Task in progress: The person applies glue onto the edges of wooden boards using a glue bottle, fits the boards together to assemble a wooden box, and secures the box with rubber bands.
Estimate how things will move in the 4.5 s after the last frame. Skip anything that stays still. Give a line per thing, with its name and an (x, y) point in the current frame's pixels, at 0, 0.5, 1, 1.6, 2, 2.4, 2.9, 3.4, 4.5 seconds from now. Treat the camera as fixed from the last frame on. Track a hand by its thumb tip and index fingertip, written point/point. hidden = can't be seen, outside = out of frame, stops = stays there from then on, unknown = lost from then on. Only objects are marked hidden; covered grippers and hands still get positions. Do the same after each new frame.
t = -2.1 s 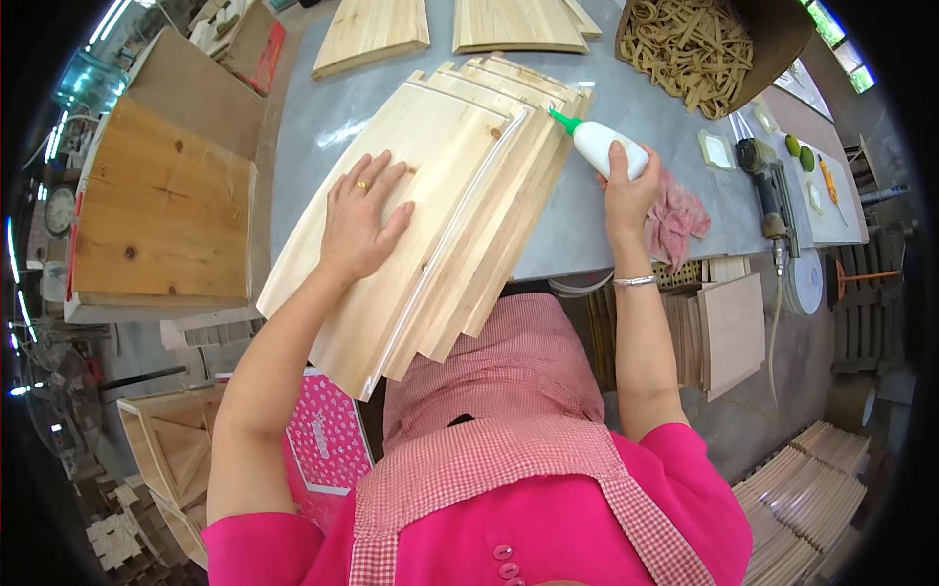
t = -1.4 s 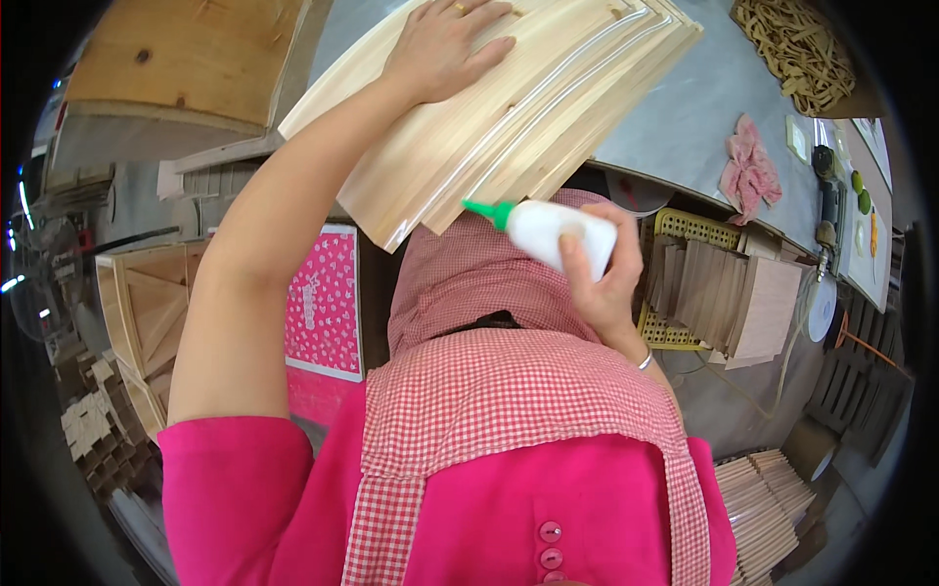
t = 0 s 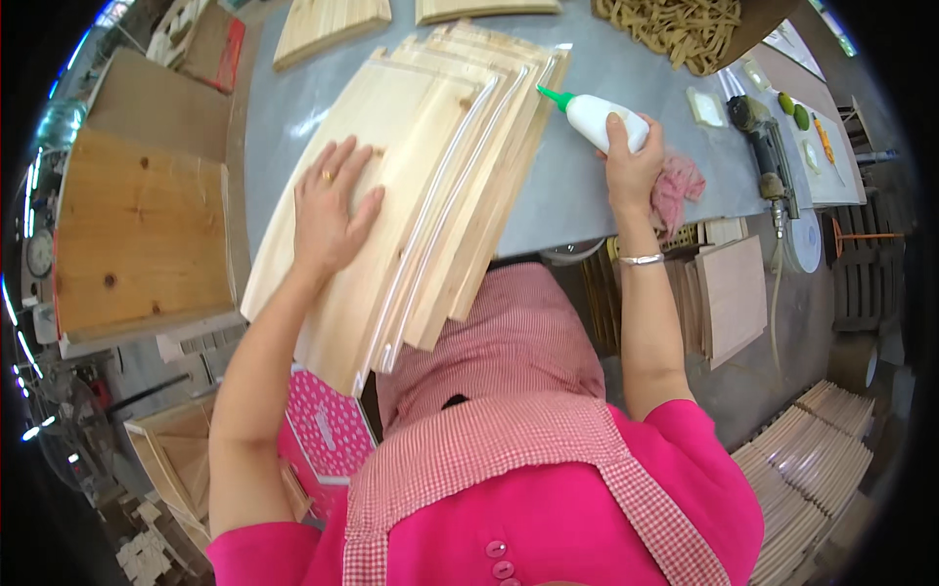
white glue bottle with green nozzle: (602, 122) (527, 318) (497, 349) (636, 155) (637, 72) (626, 55) (608, 142) (555, 292) (739, 145)
wooden board with small dark knots: (367, 220) (367, 220) (367, 220) (361, 200) (354, 199) (355, 195) (358, 203) (342, 215) (348, 197)
pale wooden board: (437, 220) (437, 220) (437, 220) (446, 203) (434, 197) (432, 190) (421, 195) (400, 223) (432, 185)
wooden board with large brown knot: (468, 212) (468, 212) (468, 212) (476, 197) (469, 184) (468, 179) (461, 191) (440, 219) (427, 186)
striped wooden board: (497, 198) (497, 198) (497, 198) (504, 188) (503, 172) (502, 169) (495, 180) (482, 200) (514, 169)
left hand: (376, 193)/(367, 152) (379, 179)/(367, 140) (325, 183)/(312, 156) (368, 311)/(399, 285) (348, 321)/(379, 294) (346, 318)/(377, 294) (345, 311)/(379, 282) (348, 307)/(385, 276) (268, 343)/(296, 308)
right hand: (611, 117)/(627, 119) (537, 317)/(555, 288) (516, 345)/(530, 314) (662, 157)/(664, 148) (649, 66)/(662, 74) (632, 51)/(655, 50) (616, 136)/(637, 119) (563, 299)/(582, 258) (696, 140)/(709, 143)

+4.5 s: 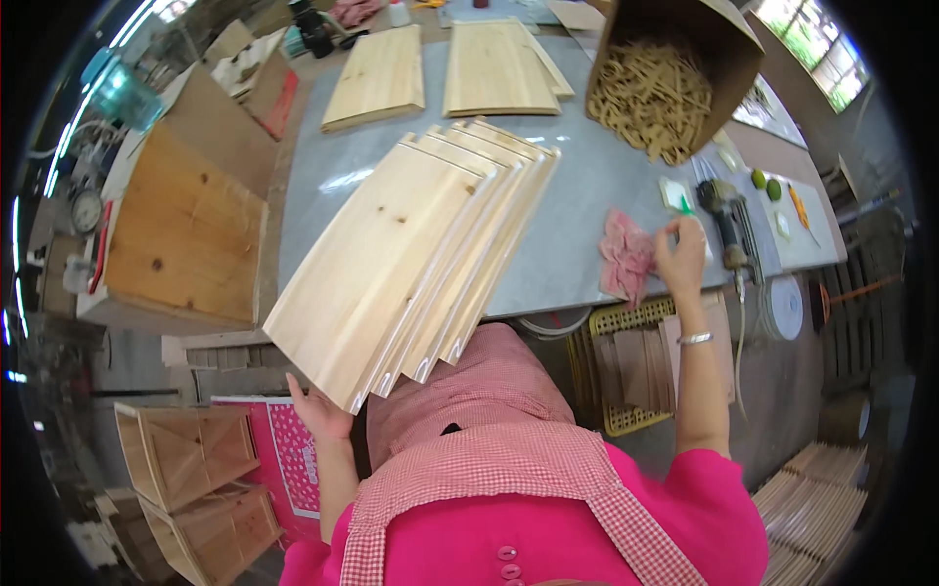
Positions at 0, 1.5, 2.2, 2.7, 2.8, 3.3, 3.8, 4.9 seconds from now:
wooden board with small dark knots: (379, 264) (196, 272) (303, 232) (267, 284) (251, 300) (229, 292) (304, 269) (370, 253)
pale wooden board: (448, 264) (350, 121) outside (609, 44) stops
wooden board with large brown knot: (477, 256) (477, 256) (477, 256) (450, 250) (443, 250) (334, 238) (320, 249) (320, 249)
striped wooden board: (503, 249) (503, 249) (503, 249) (503, 249) (503, 249) (503, 249) (511, 269) (496, 268)
left hand: (293, 370)/(320, 347) (223, 458)/(214, 421) (272, 387)/(277, 329) (243, 422)/(249, 369) (240, 442)/(242, 390) (240, 458)/(240, 399) (275, 418)/(282, 367) (398, 358)/(381, 336)
right hand: (661, 231)/(671, 233) (552, 105)/(525, 68) (728, 56)/(726, 44) (396, 346)/(385, 295) (397, 337)/(379, 296) (340, 339)/(331, 309) (502, 372)/(480, 337) (492, 368)/(457, 346)

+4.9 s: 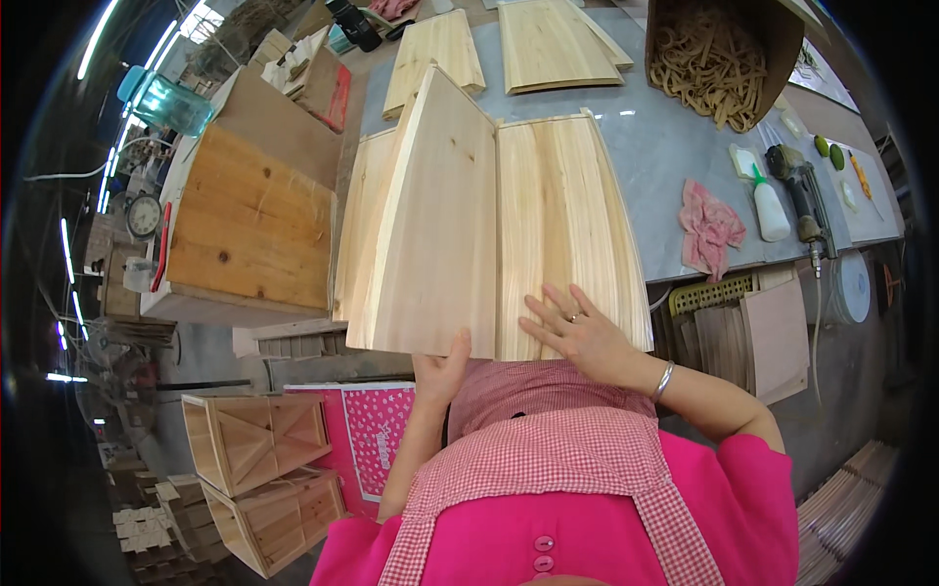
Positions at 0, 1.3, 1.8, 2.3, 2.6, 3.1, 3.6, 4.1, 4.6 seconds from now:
wooden board with small dark knots: (433, 227) (480, 227) (489, 208) (484, 189) (444, 233) (455, 221) (454, 218) (460, 218) (468, 206)
small square plywood panel: hidden hidden hidden hidden (569, 224) (542, 90) (530, 91) stops
left hand: (463, 333)/(446, 310) (470, 332)/(457, 310) (506, 323)/(487, 278) (510, 321)/(486, 274) (487, 338)/(483, 327) (480, 353)/(472, 337) (478, 355)/(472, 341) (494, 358)/(480, 341) (467, 357)/(481, 342)
right hand: (564, 344)/(526, 319) (726, 205)/(736, 201) (752, 339)/(767, 320) (815, 281)/(819, 252) (627, 221)/(622, 210) (572, 81)/(577, 71) (552, 79)/(552, 67) (538, 79)/(543, 65) (544, 69)/(543, 66)

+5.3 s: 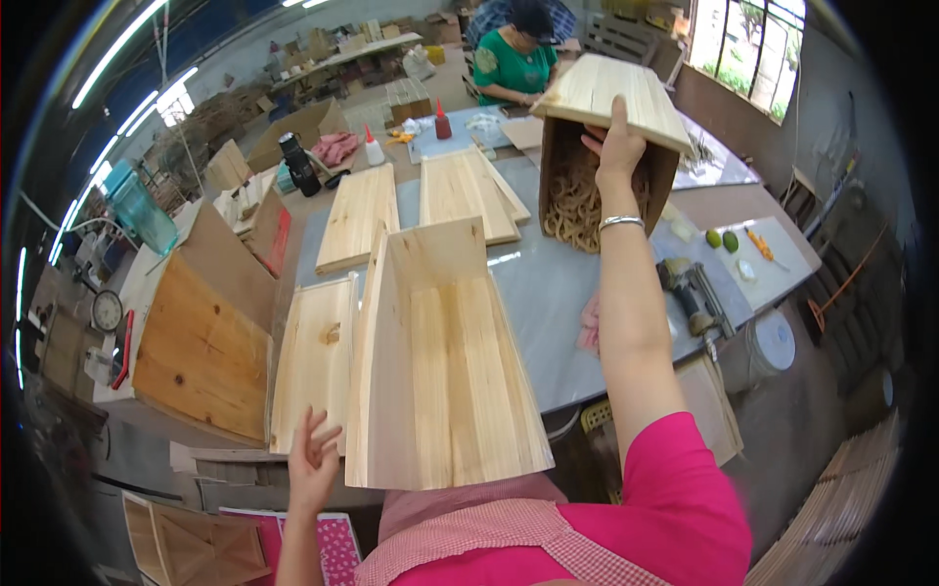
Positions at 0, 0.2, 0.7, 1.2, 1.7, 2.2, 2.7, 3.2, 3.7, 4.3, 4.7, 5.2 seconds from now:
pale wooden board: (613, 98) (623, 93) (610, 307) (558, 330) (546, 335) (545, 332) (544, 333) (536, 332) (520, 344) (561, 451) stops
wooden board with large brown knot: (315, 359) (315, 359) (315, 359) (315, 359) (315, 359) (315, 359) (315, 359) (325, 376) (288, 348) (416, 248) (441, 295) (437, 349)
small square plywood panel: (439, 252) (439, 252) (439, 252) (441, 252) (438, 254) (438, 253) (388, 290) (388, 290) (388, 290) (388, 290) (388, 290) hidden
left hand: (333, 452)/(307, 406) (330, 368)/(311, 327) (380, 222)/(372, 210) (399, 239)/(398, 238) (399, 223)/(394, 238) (407, 229)/(399, 235) (284, 367)/(291, 366) (313, 445)/(332, 451) (265, 379)/(272, 366) (409, 383)/(398, 334) (503, 404)/(494, 395) (389, 486)/(351, 438)
right hand: (611, 100)/(604, 108) (611, 110)/(616, 111) (620, 427)/(642, 398) (580, 426)/(595, 399) (565, 443)/(569, 424) (563, 447)/(565, 428) (594, 452)/(592, 433) (639, 413)/(632, 399) (643, 388)/(639, 364) (447, 512)/(337, 507) (563, 389)/(522, 355) (524, 422)/(494, 398)

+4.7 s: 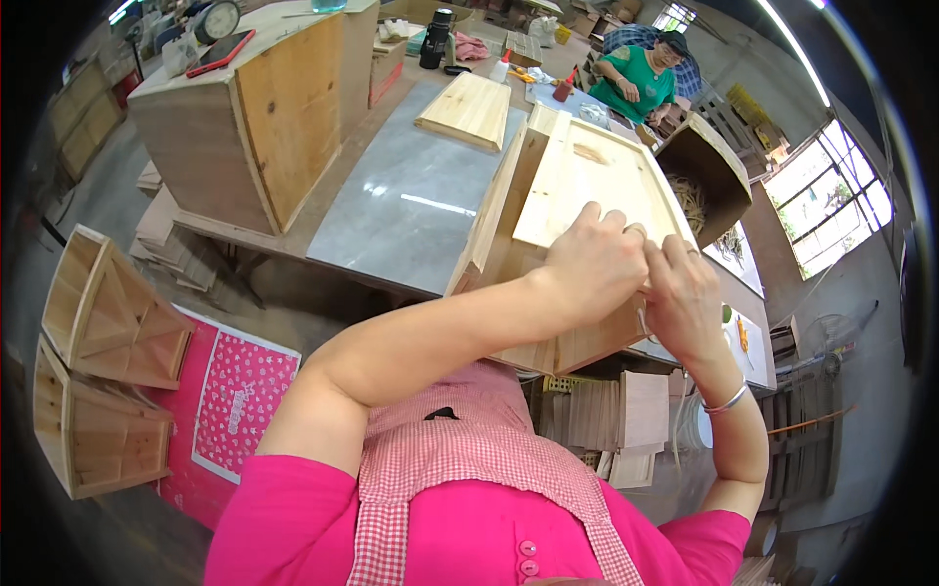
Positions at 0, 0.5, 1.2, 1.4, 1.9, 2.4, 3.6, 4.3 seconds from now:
wooden board with large brown knot: (602, 183) (571, 216) (601, 244) (598, 244) (582, 233) (566, 225) (562, 229) (552, 235)
left hand: (624, 269)/(616, 262) (484, 297)/(484, 233) (450, 267)/(465, 229) (450, 262)/(468, 228) (454, 275)/(467, 234) (455, 207)/(461, 179) (486, 192)/(480, 164) (498, 188)/(491, 164)
right hand: (655, 286)/(651, 245) (620, 296)/(613, 265) (585, 291)/(590, 284) (584, 295)/(591, 276) (629, 340)/(642, 309) (668, 309)/(656, 277) (590, 238)/(588, 238) (661, 196)/(662, 203)

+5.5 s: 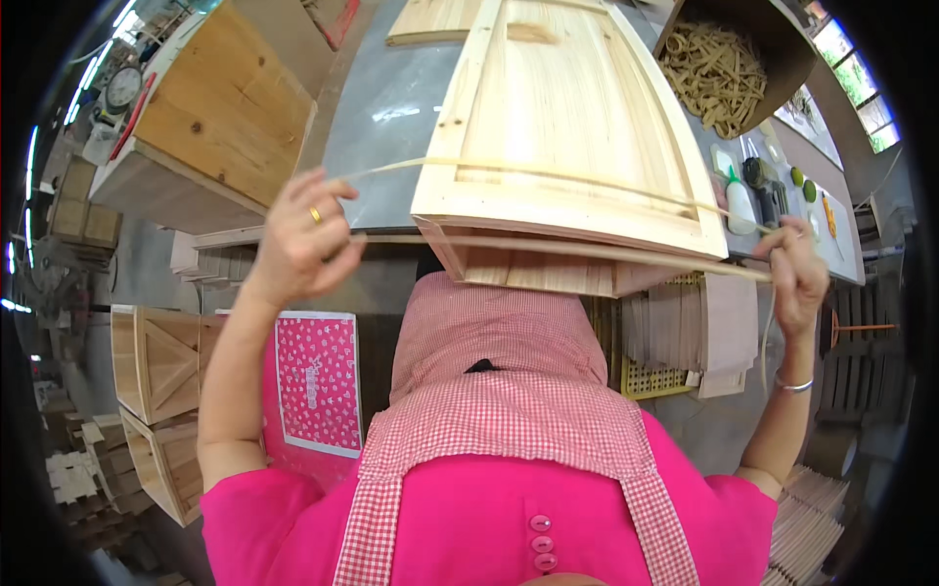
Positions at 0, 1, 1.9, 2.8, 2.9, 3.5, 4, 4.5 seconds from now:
wooden board with large brown knot: (565, 117) (565, 117) (541, 79) (571, 102) (568, 123) (570, 101) stops
tan rubber band: (565, 176) (560, 178) (560, 90) (536, 17) (558, 46) stops
pink rag: (709, 178) (709, 178) hidden hidden hidden (702, 194) outside (476, 52)
left hand: (354, 236)/(334, 243) (385, 239)/(404, 217) (666, 253)/(692, 215) (478, 250)/(466, 175) (464, 247)/(450, 178) (406, 197)/(398, 131) outside (472, 65)/(469, 49)
right hand: (777, 253)/(778, 269) (660, 218)/(665, 188) (654, 100)/(653, 97) (539, 33)/(551, 35) (525, 20)/(541, 22) (693, 175)/(695, 178) (464, 2)/outside (750, 180)/(755, 123)

